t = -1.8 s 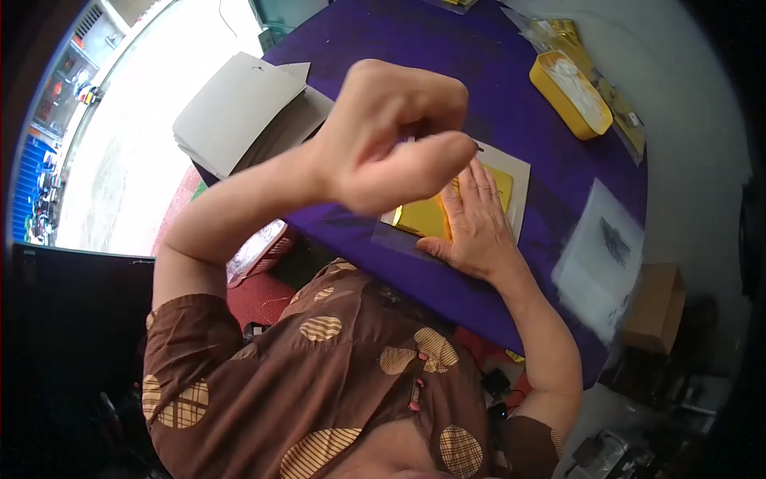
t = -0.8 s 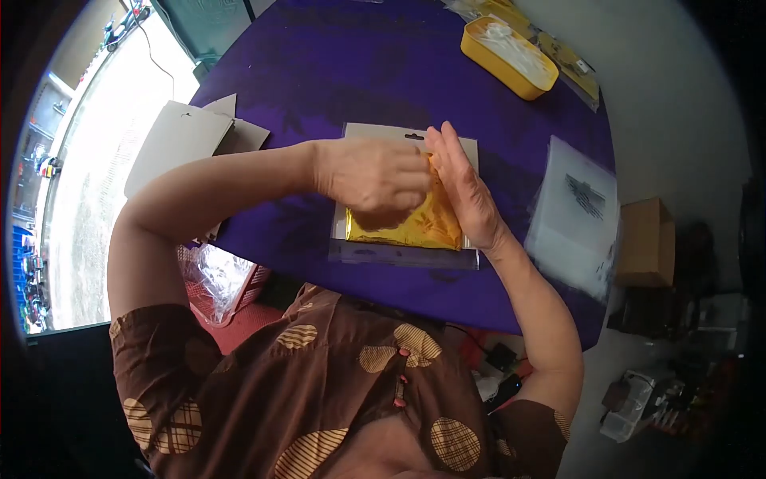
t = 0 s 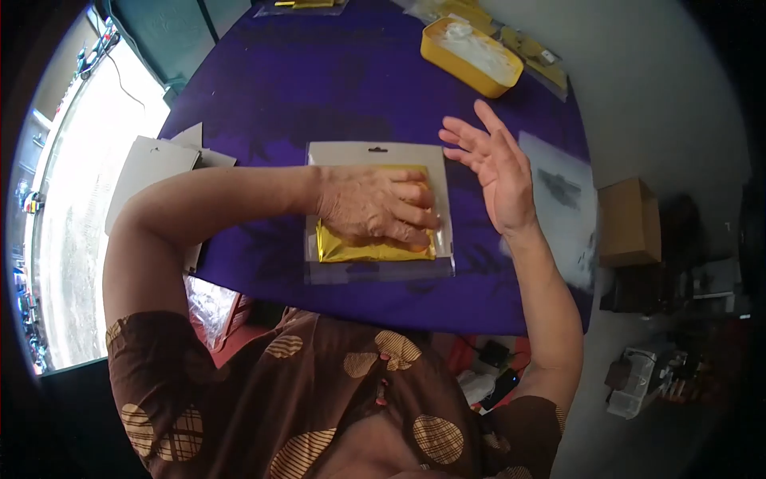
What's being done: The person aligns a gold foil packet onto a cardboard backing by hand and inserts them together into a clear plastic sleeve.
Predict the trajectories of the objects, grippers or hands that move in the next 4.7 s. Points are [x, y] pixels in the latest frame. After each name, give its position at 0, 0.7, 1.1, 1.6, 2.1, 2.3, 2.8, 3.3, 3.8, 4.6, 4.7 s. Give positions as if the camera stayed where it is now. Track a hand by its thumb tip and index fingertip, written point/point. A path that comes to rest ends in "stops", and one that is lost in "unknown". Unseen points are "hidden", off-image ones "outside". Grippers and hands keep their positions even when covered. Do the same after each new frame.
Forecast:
thin translucent plastic straw: hidden hidden hidden [491, 124] [415, 294] [405, 304] [404, 301] [398, 299] [390, 293] [397, 286] [398, 286]
left hand: [384, 246]/[428, 245] [417, 223]/[446, 203] [418, 222]/[443, 203] [426, 216]/[442, 203] [425, 218]/[439, 202] [425, 218]/[439, 201] [421, 221]/[439, 201] [417, 221]/[438, 200] [419, 219]/[439, 199] [420, 228]/[437, 200] [421, 231]/[437, 201]
right hand: [503, 130]/[476, 102] [496, 62]/[497, 61] [483, 52]/[485, 55] [519, 138]/[513, 136] [436, 310]/[431, 298] [428, 316]/[426, 307] [419, 316]/[418, 308] [409, 311]/[408, 301] [396, 302]/[400, 304] [397, 301]/[403, 314] [398, 302]/[405, 315]

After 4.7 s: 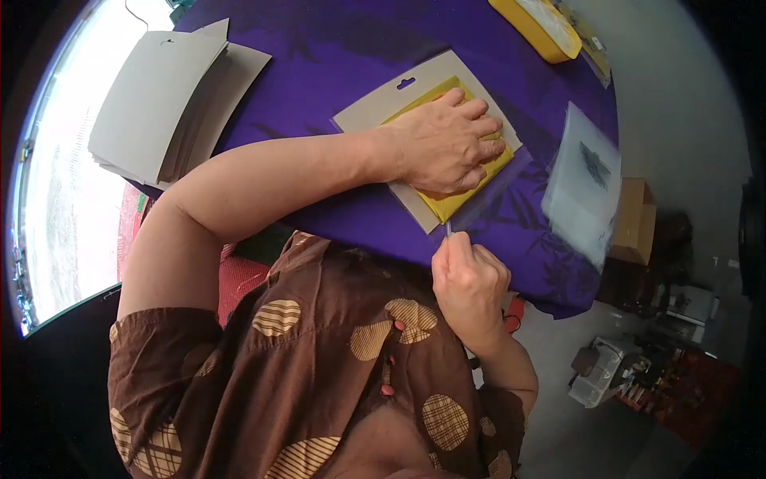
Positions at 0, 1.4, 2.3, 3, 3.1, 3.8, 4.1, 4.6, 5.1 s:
gold foil packet on card in clear sleeve: [434, 145] [434, 145] [434, 145] [426, 209] [424, 223] [415, 259] [404, 264] [398, 266] [411, 262]
left hand: [479, 172]/[498, 144] [475, 184]/[502, 144] [475, 181]/[501, 143] [482, 240]/[497, 199] [482, 251]/[495, 212] [489, 236]/[476, 222] [456, 235]/[453, 222] [411, 228]/[422, 226] [426, 225]/[442, 215]
right hand: [446, 245]/[454, 261] [438, 265]/[438, 206] [442, 302]/[449, 236] [476, 303]/[439, 305] [475, 303]/[445, 308] [491, 312]/[480, 326] [486, 305]/[471, 309] [497, 292]/[477, 296] [526, 276]/[538, 267]

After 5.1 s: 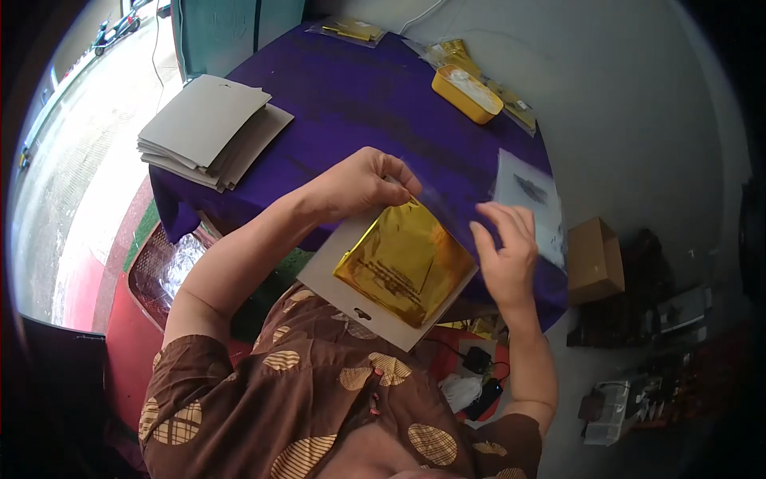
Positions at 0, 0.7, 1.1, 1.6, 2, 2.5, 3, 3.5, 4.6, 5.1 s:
gold foil packet on card in clear sleeve: [395, 267] [407, 268] [413, 262] [405, 287] [394, 301] [385, 305] [393, 306] [613, 280] hidden hidden
left hand: [403, 198]/[413, 197] [443, 217]/[452, 212] [418, 188]/[425, 182] [394, 205]/[405, 194] [379, 226]/[383, 220] [366, 233]/[371, 212] [387, 230]/[403, 211] [394, 177]/[399, 170] [374, 164]/[381, 161] [500, 207]/[500, 203]
right hand: [479, 223]/[484, 210] [467, 203]/[471, 206] [571, 186]/[559, 186] [519, 269]/[470, 238] [488, 295]/[477, 297] [554, 270]/[514, 296] [471, 296]/[471, 311] [612, 329]/[609, 330] [624, 256]/[609, 245] [520, 171]/[491, 167]

